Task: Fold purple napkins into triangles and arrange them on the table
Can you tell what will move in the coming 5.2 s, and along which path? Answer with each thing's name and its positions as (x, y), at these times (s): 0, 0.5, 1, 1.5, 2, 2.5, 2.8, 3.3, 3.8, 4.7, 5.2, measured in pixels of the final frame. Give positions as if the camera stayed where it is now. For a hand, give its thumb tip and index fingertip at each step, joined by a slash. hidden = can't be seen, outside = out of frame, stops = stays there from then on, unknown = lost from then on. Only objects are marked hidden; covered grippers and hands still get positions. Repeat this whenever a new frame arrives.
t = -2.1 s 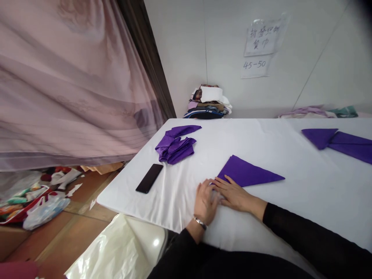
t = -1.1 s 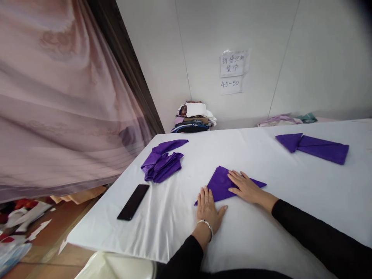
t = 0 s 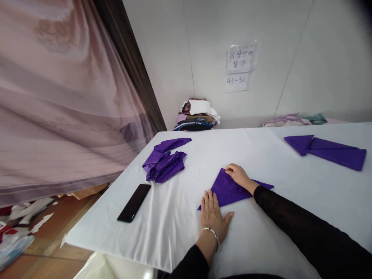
right hand: (227, 170)/(225, 172) (225, 170)/(225, 168) (222, 200)/(217, 181) (221, 199)/(216, 183) (214, 218)/(205, 196) (215, 216)/(204, 197) (217, 215)/(205, 193) (244, 194)/(235, 176) (252, 183)/(246, 169) (219, 196)/(214, 180) (220, 194)/(214, 181)

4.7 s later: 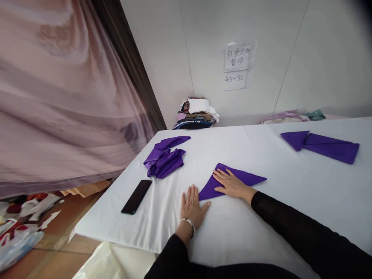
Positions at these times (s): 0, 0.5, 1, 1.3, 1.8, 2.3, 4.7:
left hand: (207, 201)/(197, 188) (233, 193)/(221, 176) (228, 192)/(215, 178) (227, 191)/(215, 178) (227, 192)/(213, 179) (223, 188)/(212, 174) unknown
right hand: (216, 189)/(211, 175) (217, 188)/(211, 176) (230, 183)/(225, 170) (249, 175)/(246, 165) (219, 180)/(217, 169) (214, 178)/(212, 166) (220, 203)/(212, 198)

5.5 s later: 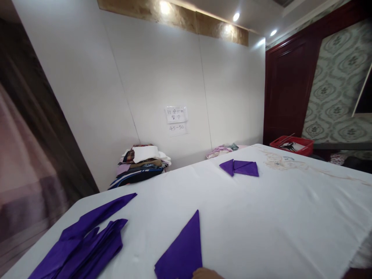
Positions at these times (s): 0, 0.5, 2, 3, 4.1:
purple cloth napkin: (185, 255) (187, 263) (189, 254) (193, 252) (193, 250)

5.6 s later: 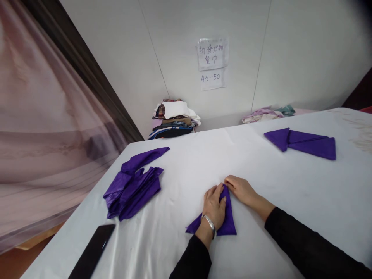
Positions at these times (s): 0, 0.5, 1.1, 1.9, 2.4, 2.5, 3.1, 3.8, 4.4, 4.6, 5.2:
purple cloth napkin: (221, 215) (221, 215) (221, 216) (221, 216) (221, 215) (220, 216) (221, 206) (221, 214) (225, 216) (223, 217) (219, 217)
left hand: (223, 198)/(222, 184) (223, 198)/(222, 183) (224, 199)/(224, 184) (223, 198)/(221, 183) (219, 196)/(219, 186) (218, 195)/(218, 185) (213, 192)/(212, 185) (202, 218)/(203, 207) (203, 229)/(204, 225) (203, 228)/(204, 226) (200, 226)/(204, 226)
right hand: (226, 183)/(225, 187) (226, 184)/(226, 188) (224, 183)/(225, 187) (226, 185)/(225, 188) (225, 185)/(225, 188) (224, 185)/(224, 187) (221, 183)/(222, 184) (224, 185)/(226, 187) (223, 187)/(227, 188) (224, 181)/(225, 183) (216, 238)/(207, 209)

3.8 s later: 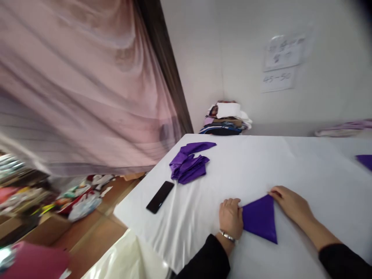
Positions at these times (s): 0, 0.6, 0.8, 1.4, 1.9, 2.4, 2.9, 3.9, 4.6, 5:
purple cloth napkin: (259, 217) (263, 224) (261, 223) (258, 220) (259, 219) (263, 222) (265, 218) (262, 204) (263, 202) (265, 202)
left hand: (238, 209)/(241, 201) (238, 218)/(239, 216) (237, 217)/(239, 217) (235, 214)/(239, 217) (236, 213)/(239, 217) (249, 231)/(252, 227) (231, 200)/(235, 189) (238, 206)/(242, 198) (234, 200)/(240, 200) (233, 200)/(240, 201)
right hand: (269, 192)/(271, 196) (267, 193)/(271, 197) (270, 188)/(271, 191) (250, 230)/(245, 204) (259, 198)/(256, 185) (285, 238)/(278, 213) (276, 243)/(276, 216) (298, 223)/(288, 208) (300, 225)/(288, 209) (243, 219)/(245, 195)

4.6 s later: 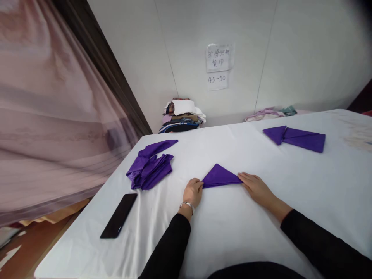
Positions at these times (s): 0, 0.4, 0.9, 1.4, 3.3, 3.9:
left hand: (201, 185)/(205, 184) (200, 185)/(206, 184) (200, 186)/(205, 185) (228, 174)/(224, 165) (193, 179)/(199, 172) (213, 175)/(211, 167)
right hand: (244, 184)/(237, 177) (209, 196)/(208, 177) (225, 191)/(222, 175) (223, 192)/(220, 174) (207, 180)/(206, 166) (213, 177)/(210, 163)

